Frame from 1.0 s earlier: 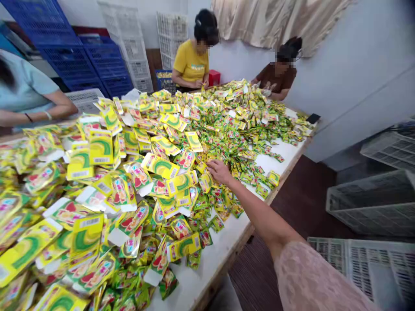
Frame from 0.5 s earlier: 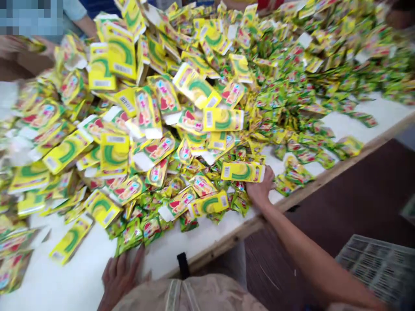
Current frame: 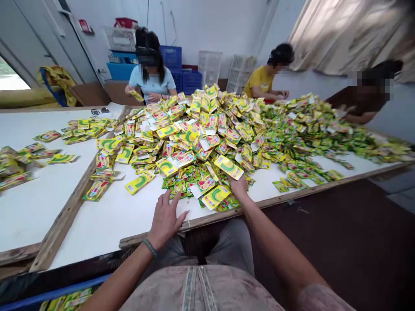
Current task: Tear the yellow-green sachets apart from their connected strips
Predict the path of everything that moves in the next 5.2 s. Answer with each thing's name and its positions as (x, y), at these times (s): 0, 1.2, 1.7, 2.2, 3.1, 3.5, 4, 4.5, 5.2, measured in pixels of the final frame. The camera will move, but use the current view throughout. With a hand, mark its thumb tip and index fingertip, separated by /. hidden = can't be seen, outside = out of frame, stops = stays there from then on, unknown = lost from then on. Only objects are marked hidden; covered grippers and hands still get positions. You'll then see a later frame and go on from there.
yellow printed carton: (215, 197) (190, 203) (186, 207) (179, 210) (175, 209) (173, 211) (176, 212) (173, 211) (172, 212)
small yellow-green sachet: hidden hidden hidden hidden (193, 186) (183, 190) (185, 190) (183, 192) hidden
left hand: (187, 209)/(180, 193) (195, 205)/(190, 201) (191, 202)/(192, 194) (182, 199)/(181, 191) (175, 203)/(174, 195) (176, 201)/(176, 192) (179, 203)/(181, 193) (179, 205)/(182, 193) (178, 206)/(180, 199)
right hand: (230, 175)/(233, 174) (211, 191)/(211, 190) (194, 193)/(194, 191) (201, 202)/(205, 197) (191, 185)/(194, 182) (180, 186)/(187, 192) (183, 193)/(182, 193) (183, 196)/(184, 199) (178, 199)/(176, 197)

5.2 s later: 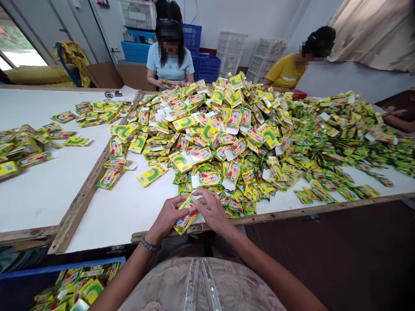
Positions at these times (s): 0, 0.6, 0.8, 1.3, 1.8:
yellow printed carton: (187, 214) (93, 178) (59, 180) hidden hidden
yellow printed carton: (208, 179) (205, 178) (201, 180) (195, 192) (191, 204)
left hand: (194, 209)/(195, 199) (104, 172)/(82, 169) (150, 182)/(147, 184) (201, 189)/(186, 183) (202, 199)/(198, 197)
right hand: (194, 201)/(192, 197) (209, 187)/(206, 169) (206, 187)/(208, 172) (237, 196)/(234, 189) (232, 192)/(231, 191)

